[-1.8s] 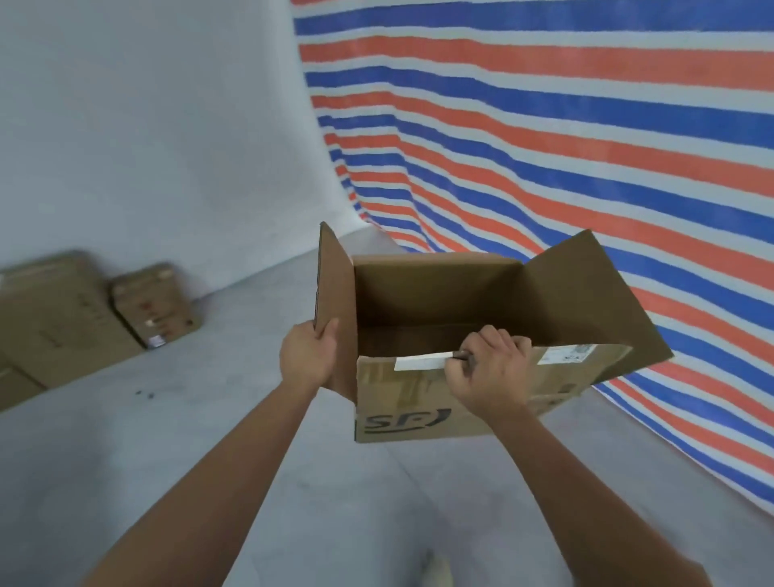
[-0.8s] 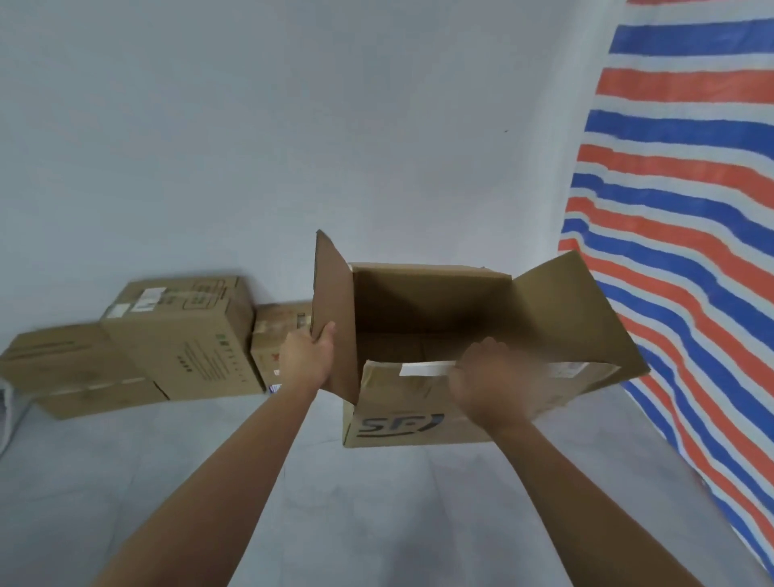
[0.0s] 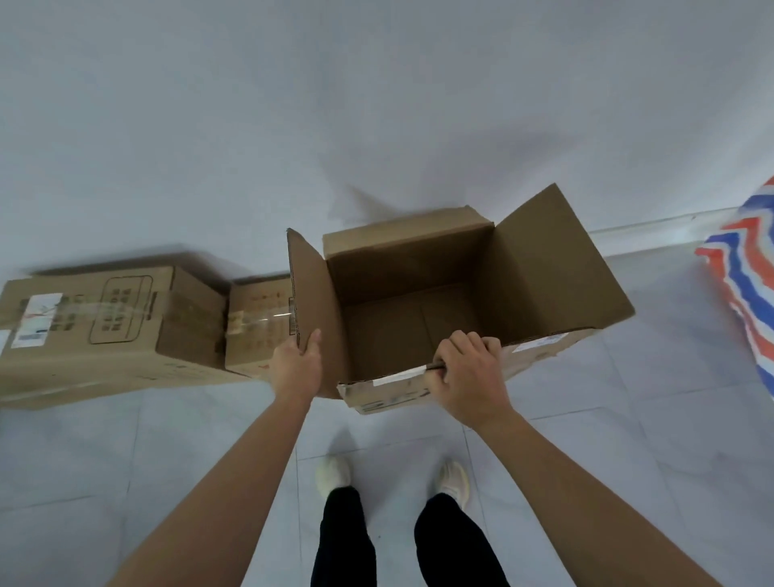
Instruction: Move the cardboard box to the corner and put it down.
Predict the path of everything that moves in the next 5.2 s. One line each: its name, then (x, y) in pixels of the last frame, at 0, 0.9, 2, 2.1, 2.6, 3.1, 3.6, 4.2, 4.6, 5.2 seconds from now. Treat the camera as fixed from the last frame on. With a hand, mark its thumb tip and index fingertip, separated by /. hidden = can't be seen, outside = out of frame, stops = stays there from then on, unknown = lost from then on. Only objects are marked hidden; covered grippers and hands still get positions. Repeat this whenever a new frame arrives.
open SF cardboard box: (423, 303) (411, 332) (418, 347) stops
left hand: (317, 329)/(317, 349) (328, 338)/(324, 350) (319, 337)/(298, 338) (311, 314)/(304, 321) (396, 133)/(370, 202) unknown
right hand: (435, 368)/(440, 368) (397, 374)/(390, 357) (397, 366)/(400, 338) (396, 354)/(403, 332) (521, 268)/(523, 293) unknown

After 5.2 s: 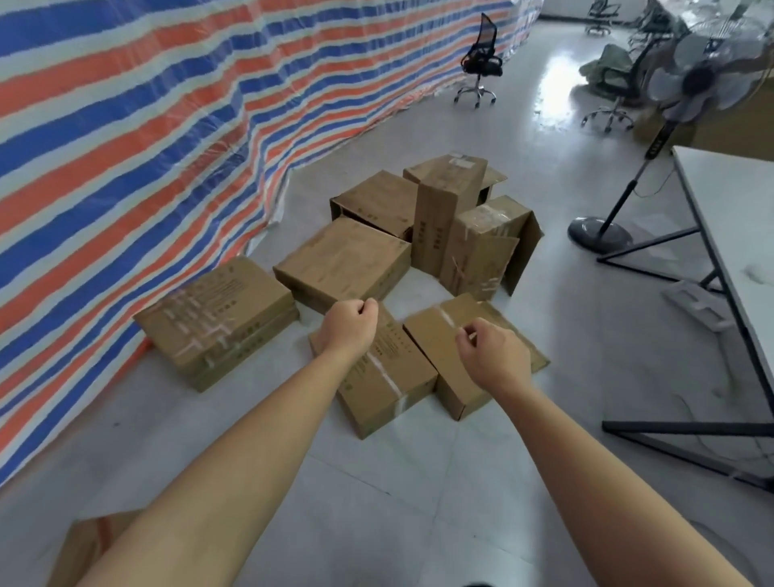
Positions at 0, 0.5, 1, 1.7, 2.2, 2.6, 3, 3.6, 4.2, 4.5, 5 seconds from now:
flat taped cardboard box with green logo: (379, 372) (379, 372) (379, 372) (364, 359) (383, 355) (329, 363) (80, 556) hidden hidden hidden hidden
left hand: (371, 299)/(364, 328) (389, 279)/(392, 297) (379, 364)/(364, 368) (355, 386)/(333, 406) (327, 327)/(319, 344) (250, 349)/(260, 381) outside unknown
right hand: (461, 326)/(466, 341) (440, 283)/(441, 289) (419, 361)/(426, 357) (409, 368)/(427, 368) (394, 282)/(403, 284) (328, 267)/(330, 244) (18, 469)/(49, 363) unknown

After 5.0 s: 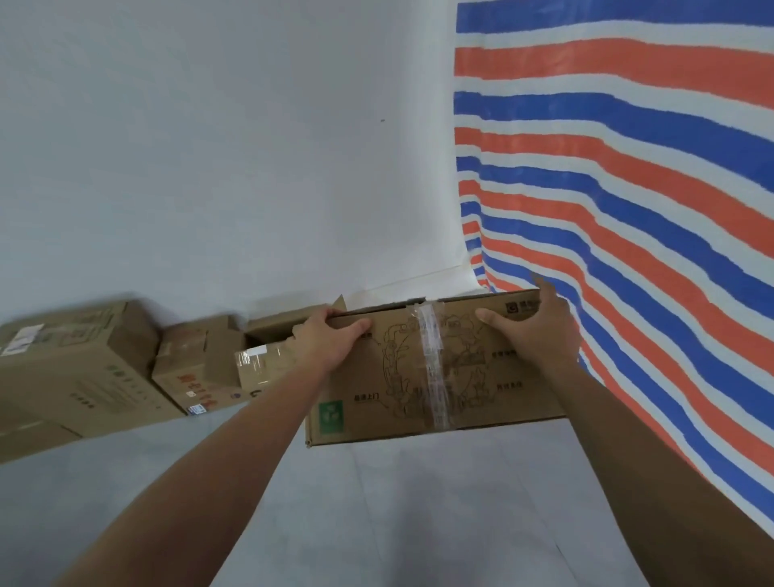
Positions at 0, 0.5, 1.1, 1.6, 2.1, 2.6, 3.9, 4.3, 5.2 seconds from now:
open SF cardboard box: (273, 353) (273, 353) (273, 353) (273, 353) (273, 353) (273, 353) (277, 336) (281, 319) (276, 253)
flat taped cardboard box with green logo: (435, 367) (403, 264) (386, 261) (373, 283) (368, 268) stops
left hand: (370, 314)/(345, 312) (360, 238)/(346, 242) (358, 250)/(344, 256) (347, 277)/(334, 274) (339, 279)/(329, 272) (306, 326)/(302, 326) (279, 348)/(275, 349) (277, 331)/(276, 329) (298, 212)/(290, 226)
right hand: (480, 307)/(532, 272) (421, 220)/(448, 209) (398, 237)/(412, 232) (385, 269)/(398, 260) (363, 280)/(370, 269) (318, 285)/(315, 281) (313, 304)/(309, 300) (322, 287)/(325, 279) (335, 218)/(338, 231)

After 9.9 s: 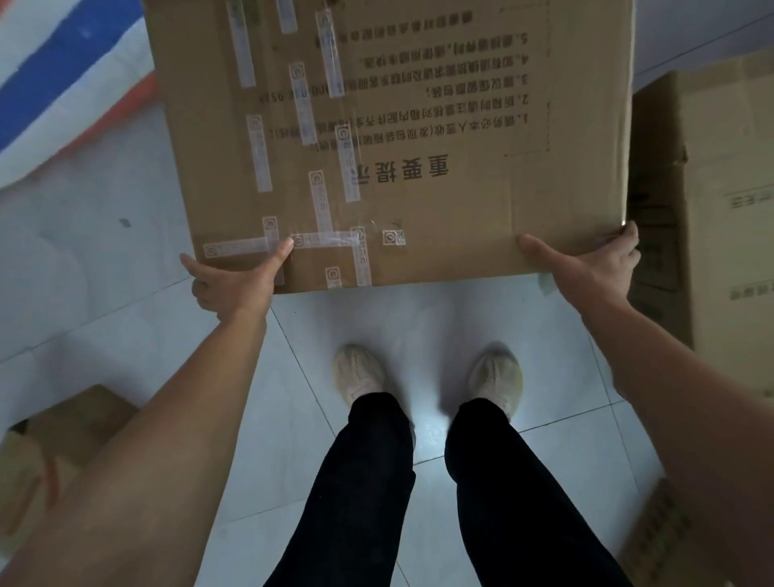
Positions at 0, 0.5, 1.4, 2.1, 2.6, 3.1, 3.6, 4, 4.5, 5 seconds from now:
cardboard box with white tape strips and Chinese text: (397, 127) (378, 80) (164, 78) outside hidden hidden outside outside outside outside
left hand: (288, 239)/(186, 256) (204, 228)/(203, 261) unknown
right hand: (528, 234)/(630, 224) (762, 10)/outside outside/(53, 129) unknown

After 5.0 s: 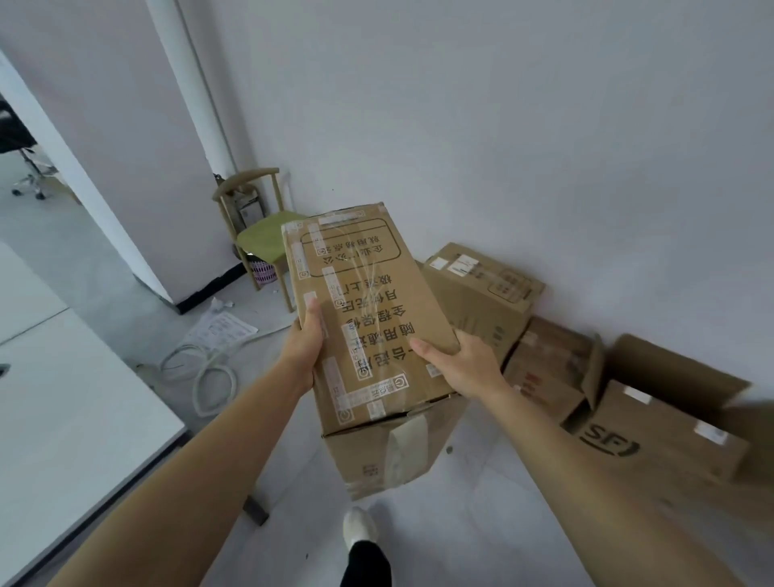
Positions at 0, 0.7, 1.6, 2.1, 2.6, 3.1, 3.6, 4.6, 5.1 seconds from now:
cardboard box with white tape strips and Chinese text: (375, 336) (345, 298) (370, 315) (380, 321) (380, 321) hidden hidden hidden hidden
left hand: (317, 298)/(335, 316) (316, 227)/(319, 242) (355, 262)/(351, 271) (372, 180)/(364, 194) (492, 126)/(465, 143) outside/(762, 476) unknown
right hand: (411, 338)/(423, 344) (365, 225)/(374, 232) (388, 255)/(398, 248) (403, 201)/(407, 208) (512, 173)/(505, 190) outside unknown

